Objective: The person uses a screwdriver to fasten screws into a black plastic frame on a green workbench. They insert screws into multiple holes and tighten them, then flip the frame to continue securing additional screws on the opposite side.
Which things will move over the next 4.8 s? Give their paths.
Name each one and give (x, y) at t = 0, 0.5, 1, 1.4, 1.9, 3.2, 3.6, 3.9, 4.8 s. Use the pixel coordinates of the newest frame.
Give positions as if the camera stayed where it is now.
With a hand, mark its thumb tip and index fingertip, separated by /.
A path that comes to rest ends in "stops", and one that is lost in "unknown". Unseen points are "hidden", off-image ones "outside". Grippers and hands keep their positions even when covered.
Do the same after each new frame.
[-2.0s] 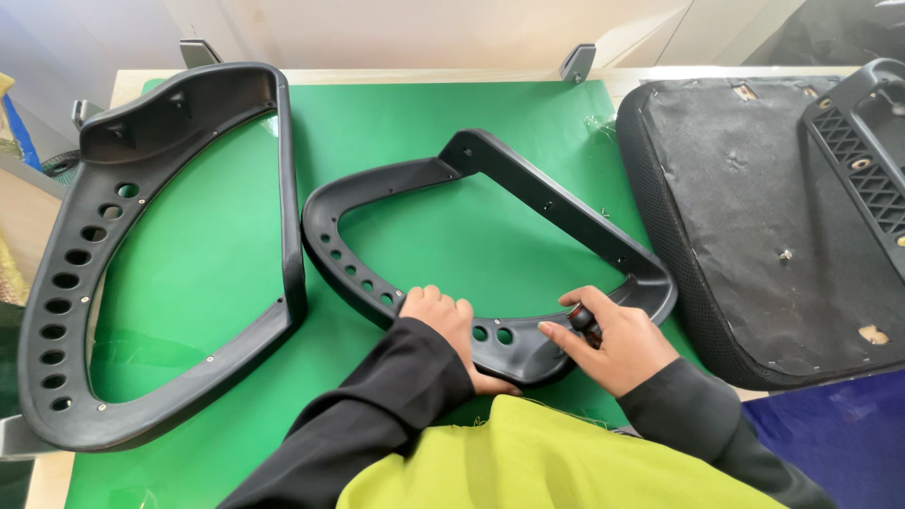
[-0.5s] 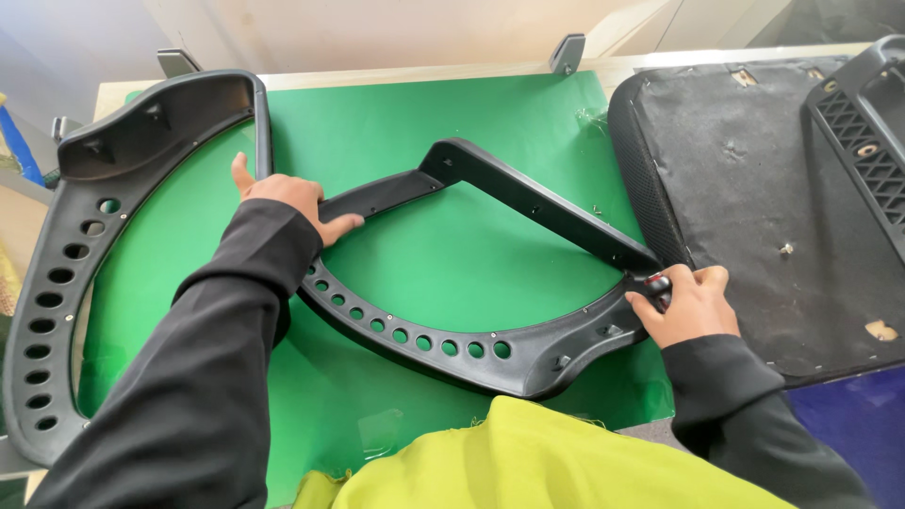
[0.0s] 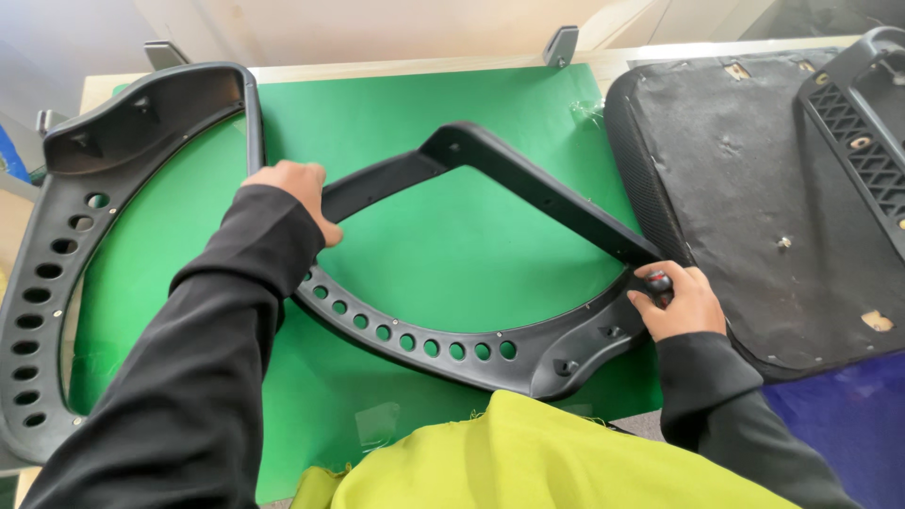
black plastic armrest frame: (495, 362) (490, 363) (476, 321) (502, 319) (556, 341) (504, 370) (509, 367) (509, 363) (516, 380)
black and red screwdriver: (659, 288) (685, 285) (655, 292) (639, 293) (697, 299) (629, 322) (647, 267) (608, 217) (637, 231)
left hand: (329, 229)/(309, 201) (300, 244)/(293, 207) (232, 275)/(231, 220) (274, 273)/(266, 238) (333, 264)/(321, 244) (311, 205)/(336, 194) (331, 205)/(345, 195) (326, 191)/(347, 187) (368, 213)/(380, 214)
right hand: (633, 298)/(644, 277) (647, 282)/(685, 250) (642, 262)/(638, 211) (610, 265)/(632, 220) (662, 265)/(671, 247) (593, 322)/(624, 345) (605, 281)/(656, 289) (577, 239)/(600, 218) (605, 244)/(626, 228)

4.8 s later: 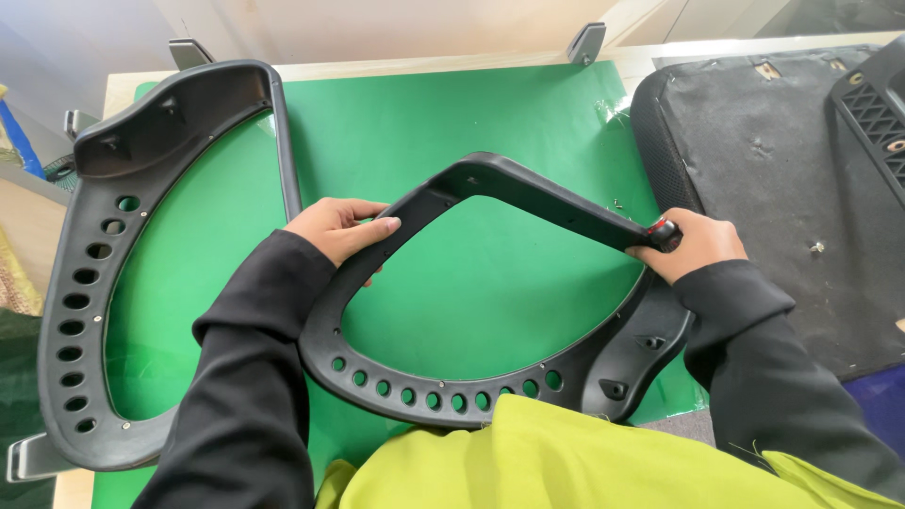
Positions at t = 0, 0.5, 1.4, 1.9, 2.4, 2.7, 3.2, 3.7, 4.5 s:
black and red screwdriver: (665, 236) (661, 224) (648, 194) (637, 195) (634, 197) (635, 195) (632, 195) (631, 194) (508, 296)
left hand: (393, 223)/(403, 222) (402, 230)/(391, 233) (361, 200)/(395, 211) (368, 212)/(399, 214) (374, 211)/(400, 214) (377, 214)/(402, 216) (386, 211)/(402, 217) (400, 228)/(401, 216) (405, 254)/(420, 245)
right hand: (631, 249)/(653, 233) (624, 252)/(642, 253) (629, 205)/(648, 197) (613, 209)/(636, 204) (611, 212)/(635, 204) (614, 211)/(631, 206) (609, 215)/(626, 209) (611, 213)/(626, 203) (495, 303)/(492, 282)

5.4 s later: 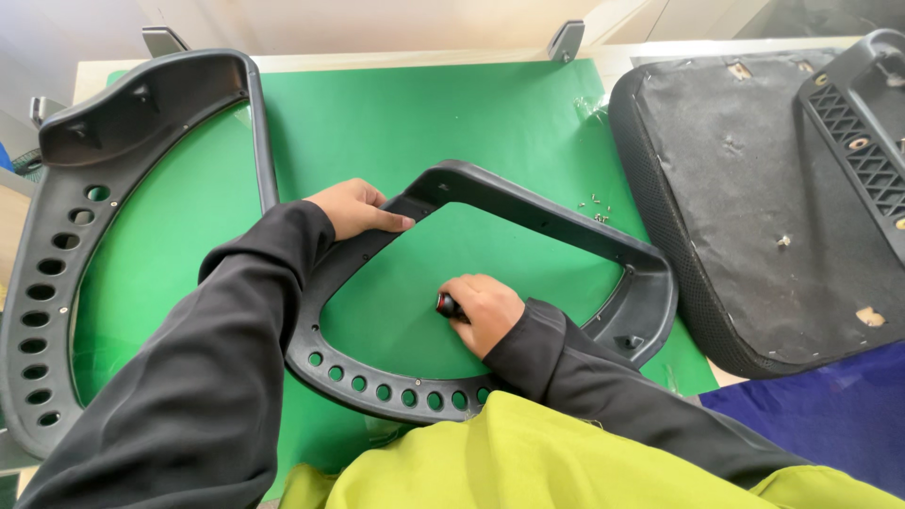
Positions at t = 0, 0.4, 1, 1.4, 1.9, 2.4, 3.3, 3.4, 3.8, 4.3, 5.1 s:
black plastic armrest frame: (495, 387) (494, 388) (520, 386) (520, 384) (517, 384) (504, 379) (502, 380) (503, 381) (514, 381) (500, 386) (494, 382)
black and red screwdriver: (452, 308) (450, 311) (463, 285) (494, 284) (533, 283) stops
small silver screw: hidden hidden hidden (451, 285) hidden hidden (450, 294) hidden hidden hidden (408, 225)
left hand: (408, 224)/(396, 233) (405, 221)/(401, 229) (413, 222)/(406, 233) (410, 224)/(399, 236) (407, 223)/(403, 232) (407, 219)/(401, 229) (408, 217)/(402, 230) (409, 217)/(402, 231) (407, 220)/(401, 232) (406, 224)/(400, 237) (391, 217)/(397, 233)
right hand: (452, 320)/(442, 294) (451, 324)/(440, 300) (450, 292)/(451, 272) (457, 271)/(462, 256) (465, 296)/(444, 271) (461, 297)/(447, 285) (466, 294)/(455, 286) (467, 295)/(454, 286) (459, 290)/(450, 288) (454, 291)/(447, 286) (417, 234)/(409, 224)

